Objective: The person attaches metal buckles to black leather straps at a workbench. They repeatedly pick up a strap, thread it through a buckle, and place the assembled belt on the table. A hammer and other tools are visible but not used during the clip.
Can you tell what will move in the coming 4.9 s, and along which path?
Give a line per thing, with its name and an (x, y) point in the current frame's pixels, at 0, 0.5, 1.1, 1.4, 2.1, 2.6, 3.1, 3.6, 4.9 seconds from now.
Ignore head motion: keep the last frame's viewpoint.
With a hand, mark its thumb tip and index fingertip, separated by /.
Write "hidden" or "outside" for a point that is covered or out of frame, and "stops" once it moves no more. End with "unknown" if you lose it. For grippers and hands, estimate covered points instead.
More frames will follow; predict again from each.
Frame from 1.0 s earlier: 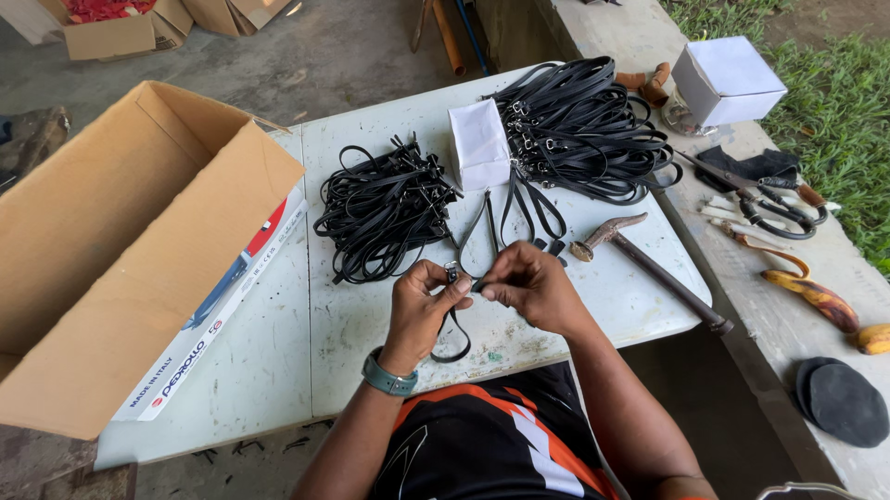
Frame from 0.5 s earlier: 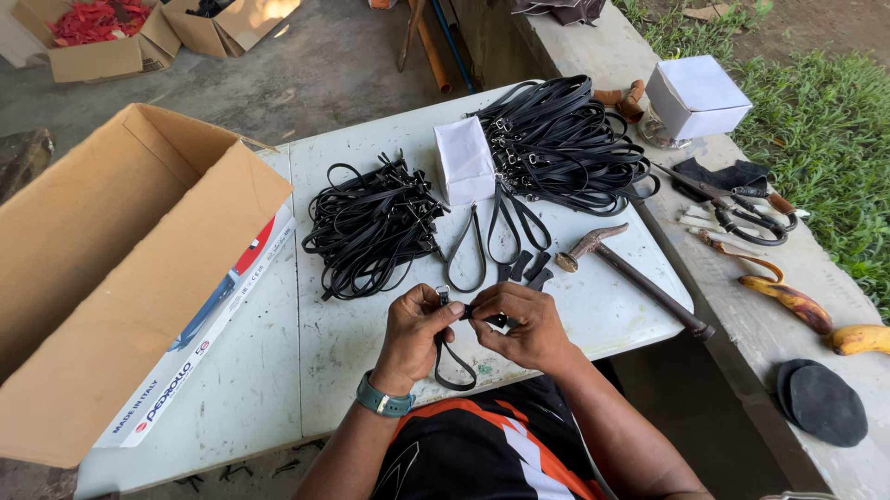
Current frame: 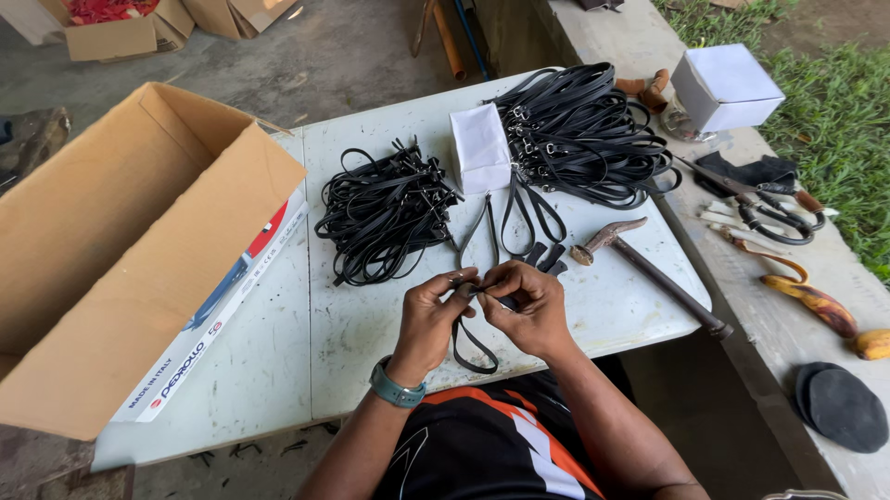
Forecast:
black leather strap loop with metal clasp: (469, 337) (473, 327) (500, 333) (493, 340) (457, 343) (477, 313) (498, 337) (482, 343) (456, 323)
small black leather tab: (489, 293) (502, 301) (506, 301) (512, 304) (506, 303) (502, 308) (485, 290) stops
left hand: (474, 289)/(478, 270) (474, 303)/(480, 286) (475, 312)/(477, 292) (481, 312)/(482, 296) (465, 308)/(473, 298) (475, 325)/(473, 310) (472, 306)/(473, 290) (465, 308)/(464, 288) (453, 292)/(451, 281)
right hand: (483, 300)/(493, 300) (487, 307)/(506, 311) (488, 310)/(506, 302) (491, 315)/(502, 308) (492, 309)/(506, 311) (490, 319)/(519, 318) (484, 299)/(505, 292) (480, 293)/(501, 287) (471, 297)/(475, 283)

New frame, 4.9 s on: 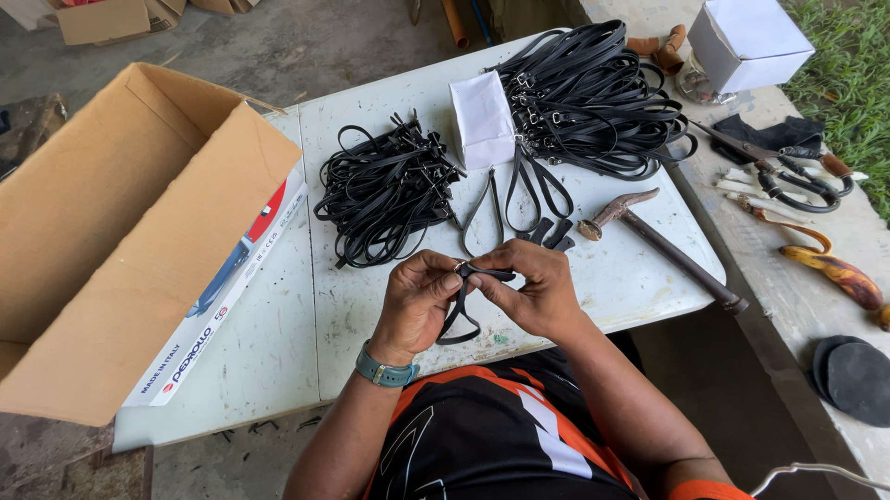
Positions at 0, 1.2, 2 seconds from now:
black leather strap loop with metal clasp: (459, 308) (465, 325) (464, 338)
small black leather tab: (489, 274) (475, 279) (484, 295)
left hand: (456, 277)/(454, 265) (466, 283)/(462, 281) (477, 296)/(469, 295)
right hand: (474, 281)/(478, 267) (484, 289)/(483, 278) (499, 315)/(496, 303)

